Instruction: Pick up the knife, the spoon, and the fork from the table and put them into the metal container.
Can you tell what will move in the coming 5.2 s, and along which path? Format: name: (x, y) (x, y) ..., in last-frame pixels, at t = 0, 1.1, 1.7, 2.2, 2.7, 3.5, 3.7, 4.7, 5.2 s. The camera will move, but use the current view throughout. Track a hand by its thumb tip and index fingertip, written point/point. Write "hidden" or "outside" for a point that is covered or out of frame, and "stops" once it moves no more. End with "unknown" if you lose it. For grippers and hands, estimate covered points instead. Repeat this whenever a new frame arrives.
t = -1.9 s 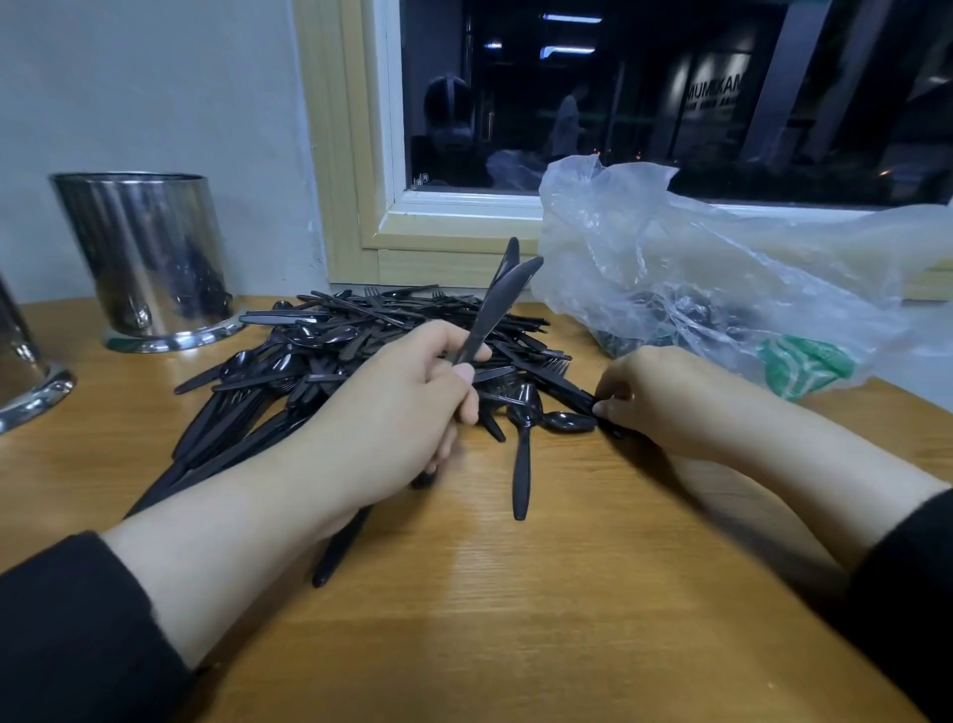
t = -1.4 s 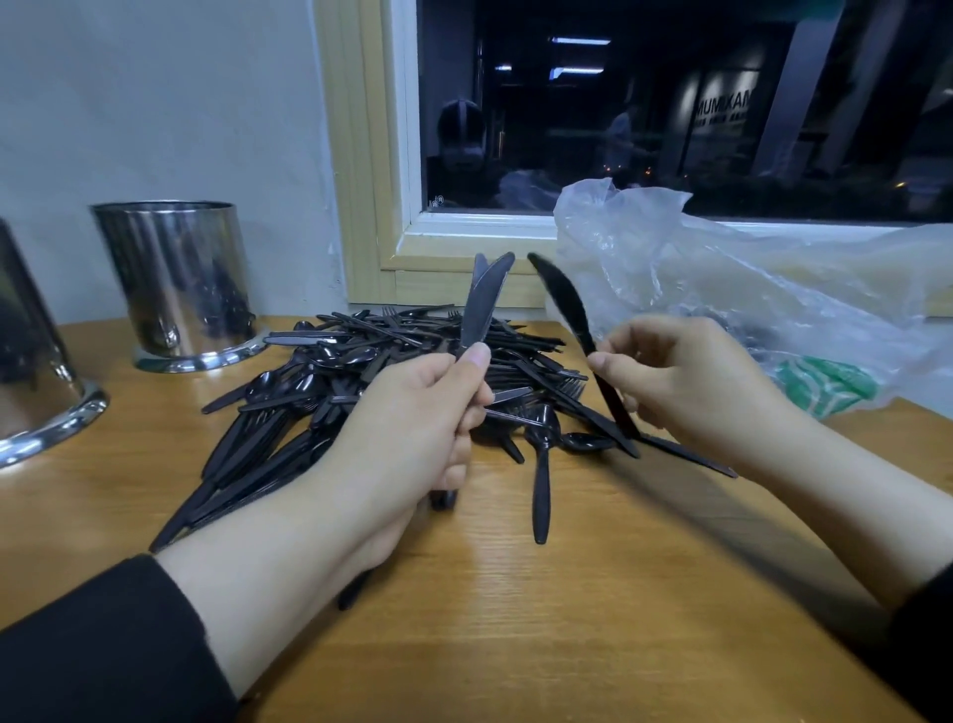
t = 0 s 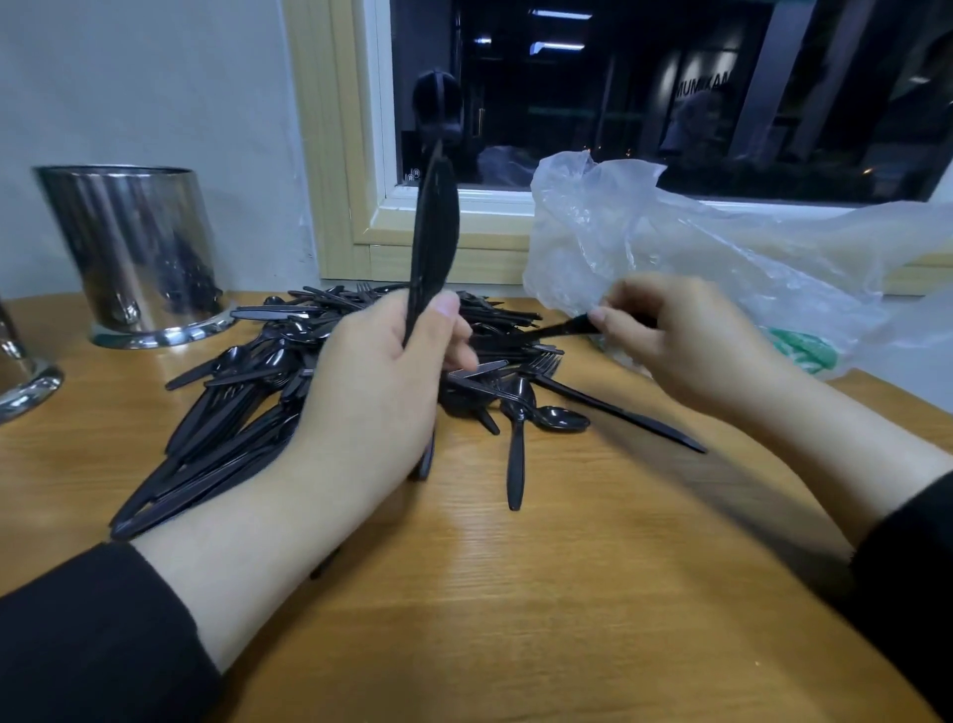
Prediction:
bunch of black plastic knives: (427, 283) (433, 299) (407, 269) (461, 325) (400, 287) (440, 304) (382, 274) (451, 312) (300, 237)
black plastic knife: (614, 410) (584, 407) (547, 352) (536, 355) hidden hidden hidden hidden hidden
black plastic spoon: (546, 417) (546, 417) (546, 417) (546, 417) (534, 418) (496, 312) (422, 273) hidden hidden
black plastic spoon: (517, 440) (517, 440) (517, 440) (517, 440) (517, 440) (517, 440) (514, 444) (488, 351) hidden
left hand: (439, 291)/(467, 338) (459, 323)/(448, 375) (426, 277)/(440, 351) (467, 338)/(456, 390) (439, 302)/(414, 338) (450, 330)/(460, 368) (398, 297)/(423, 317) (469, 341)/(479, 380) (314, 275)/(330, 303)
right hand: (592, 310)/(604, 332) (582, 411)/(594, 407) (560, 357)/(567, 358) (550, 343)/(566, 353) (541, 415)/(560, 403) (543, 313)/(535, 330) (510, 384)/(525, 385) (538, 293)/(545, 274) (429, 376)/(445, 395)

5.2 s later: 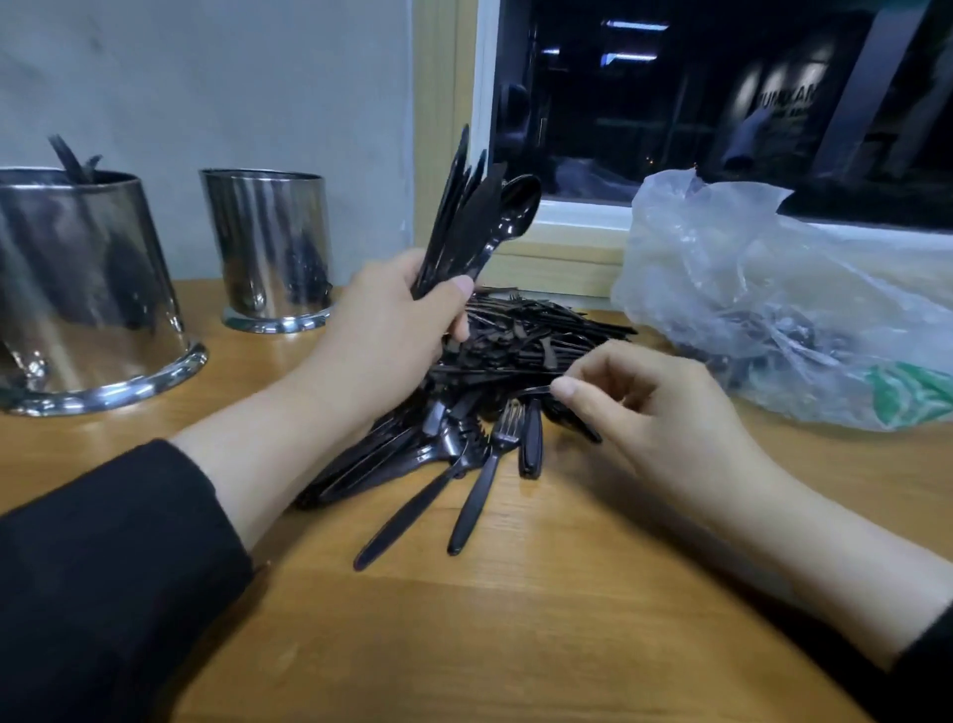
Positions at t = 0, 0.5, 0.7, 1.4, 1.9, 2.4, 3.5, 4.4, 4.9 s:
bunch of black plastic knives: (450, 246) (453, 278) (455, 278) (425, 281) (451, 293) (489, 314) (526, 334) (464, 295) (437, 286)
bunch of black plastic spoons: (496, 239) (489, 278) (489, 280) (458, 284) (489, 299) (541, 319) (575, 343) (505, 300) (477, 286)
black plastic spoon: hidden hidden hidden (580, 379) (539, 318) (544, 327) hidden hidden hidden
black plastic spoon: hidden hidden hidden hidden hidden hidden hidden (609, 390) (598, 328)
left hand: (456, 281)/(467, 307) (455, 311)/(463, 334) (453, 312)/(461, 335) (435, 322)/(459, 320) (478, 321)/(495, 326) (525, 344)/(517, 385) (537, 370)/(522, 417) (477, 328)/(483, 355) (458, 317)/(471, 334)
right hand: (559, 382)/(570, 401) (520, 446)/(551, 431) (562, 446)/(565, 419) (646, 367)/(629, 392) (557, 369)/(534, 374) (526, 379)/(507, 429) (618, 303)/(597, 345) (604, 393)/(611, 412) (647, 349)/(647, 387)

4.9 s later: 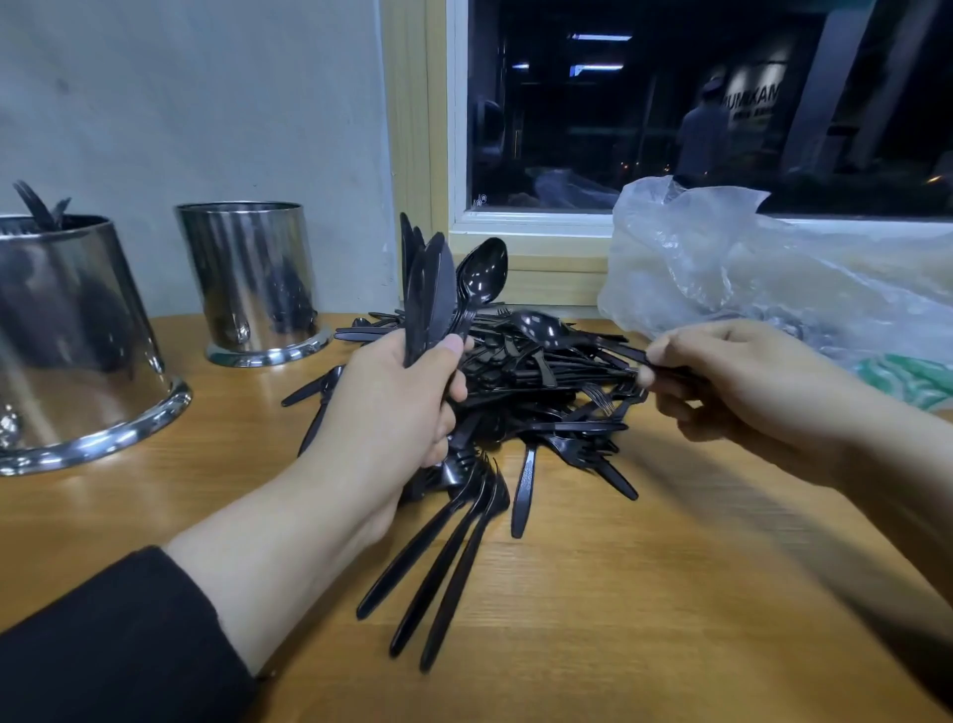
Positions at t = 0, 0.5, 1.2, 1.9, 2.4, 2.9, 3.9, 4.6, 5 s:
bunch of black plastic knives: (426, 310) (475, 333) (457, 321) (473, 322) (468, 321) (449, 316) (509, 341) (460, 311) (452, 304)
bunch of black plastic spoons: (468, 307) (517, 345) (501, 306) (518, 309) (513, 304) (494, 295) (561, 319) (510, 294) (502, 291)
black plastic spoon: (593, 341) (545, 343) (496, 275) hidden hidden hidden hidden hidden hidden
left hand: (450, 340)/(465, 356) (499, 364)/(506, 389) (473, 348)/(470, 392) (486, 350)/(483, 400) (482, 348)/(479, 398) (471, 339)/(474, 393) (523, 361)/(537, 399) (482, 339)/(478, 395) (475, 331)/(474, 389)
right hand: (644, 359)/(648, 400) (547, 396)/(536, 419) (549, 425)/(599, 448) (545, 463)/(581, 451) (594, 400)/(599, 410) (656, 303)/(633, 300) (541, 386)/(551, 427) (557, 450)/(564, 455) (547, 449)/(560, 442)

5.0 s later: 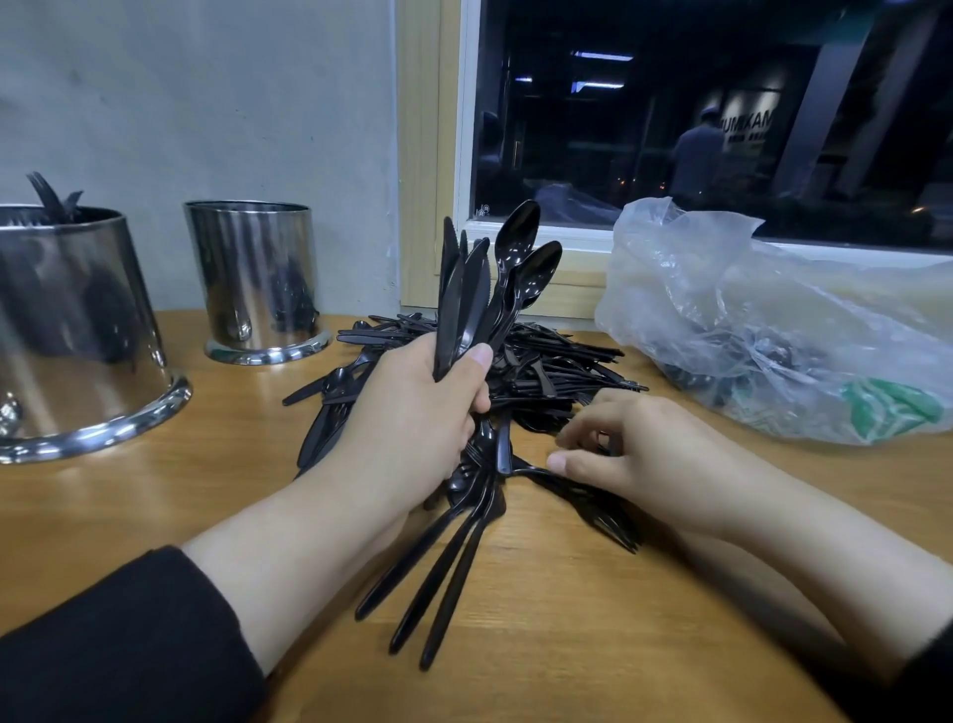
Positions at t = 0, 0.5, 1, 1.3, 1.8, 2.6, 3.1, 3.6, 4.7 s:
bunch of black plastic knives: (460, 313) (459, 315) (460, 313) (463, 313) (461, 314) (514, 352) (468, 324) (443, 314) (450, 316)
bunch of black plastic spoons: (509, 303) (509, 305) (511, 304) (512, 305) (512, 305) (570, 368) (514, 329) (487, 311) (497, 303)
black plastic spoon: hidden hidden hidden hidden hidden hidden hidden (578, 433) (575, 330)
left hand: (481, 340)/(478, 396) (481, 343)/(479, 392) (482, 344)/(480, 390) (483, 346)/(482, 389) (482, 342)/(480, 397) (529, 384)/(530, 427) (485, 363)/(488, 384) (467, 344)/(473, 368) (473, 340)/(481, 386)
right hand: (545, 457)/(557, 451) (582, 470)/(597, 472) (550, 462)/(560, 441) (530, 465)/(517, 440) (615, 393)/(595, 389) (625, 338)/(619, 319) (576, 434)/(591, 433) (598, 443)/(608, 452) (607, 346)/(594, 368)

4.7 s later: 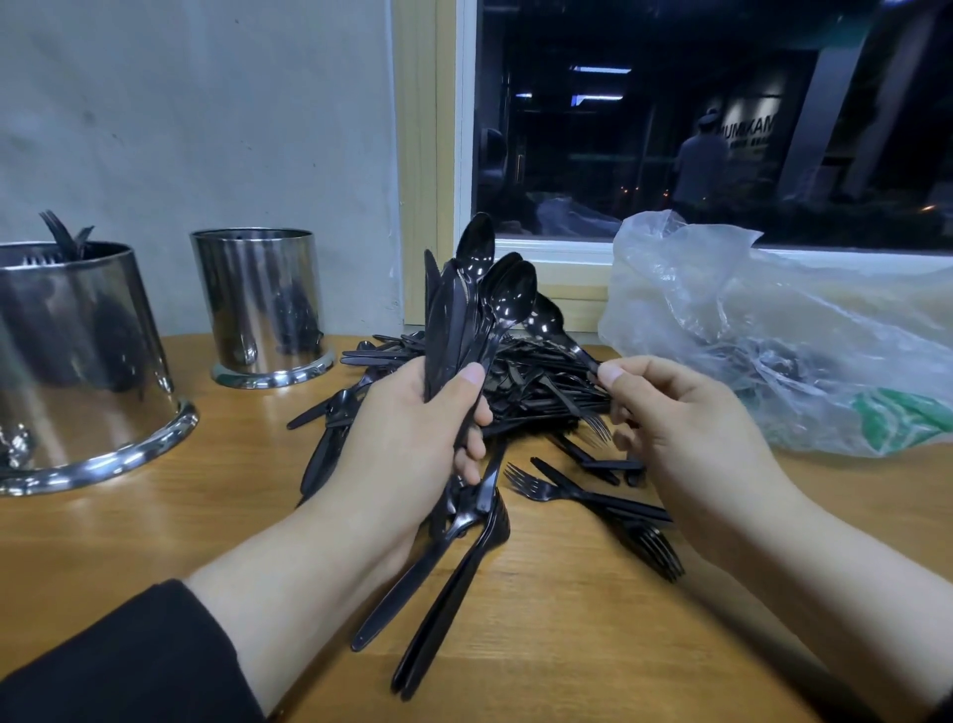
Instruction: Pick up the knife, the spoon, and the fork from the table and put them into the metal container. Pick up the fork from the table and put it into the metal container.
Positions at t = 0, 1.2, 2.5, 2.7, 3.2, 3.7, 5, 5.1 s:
bunch of black plastic knives: (448, 340) (530, 395) outside outside outside outside hidden hidden
bunch of black plastic spoons: (494, 325) (586, 382) (152, 146) outside outside outside stops
left hand: (472, 363)/(480, 409) (549, 433)/(541, 458) outside outside outside outside (228, 264)/(268, 246) (248, 272)/(283, 257)
right hand: (607, 365)/(594, 387) (603, 314)/(581, 340) outside outside outside outside (230, 175)/(267, 181) (251, 151)/(274, 173)

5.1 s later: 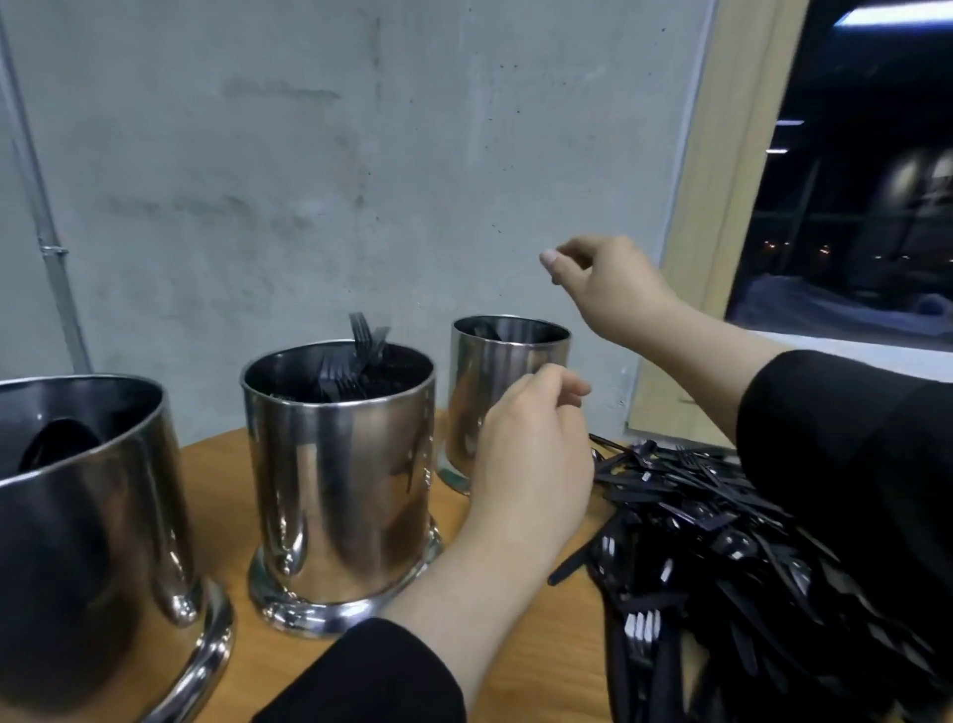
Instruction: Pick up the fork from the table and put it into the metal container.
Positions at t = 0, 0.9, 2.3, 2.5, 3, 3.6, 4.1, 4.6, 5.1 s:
left hand: (549, 398)/(587, 381) outside outside outside outside outside outside outside outside
right hand: (544, 249)/(551, 269) outside outside outside outside outside outside outside outside

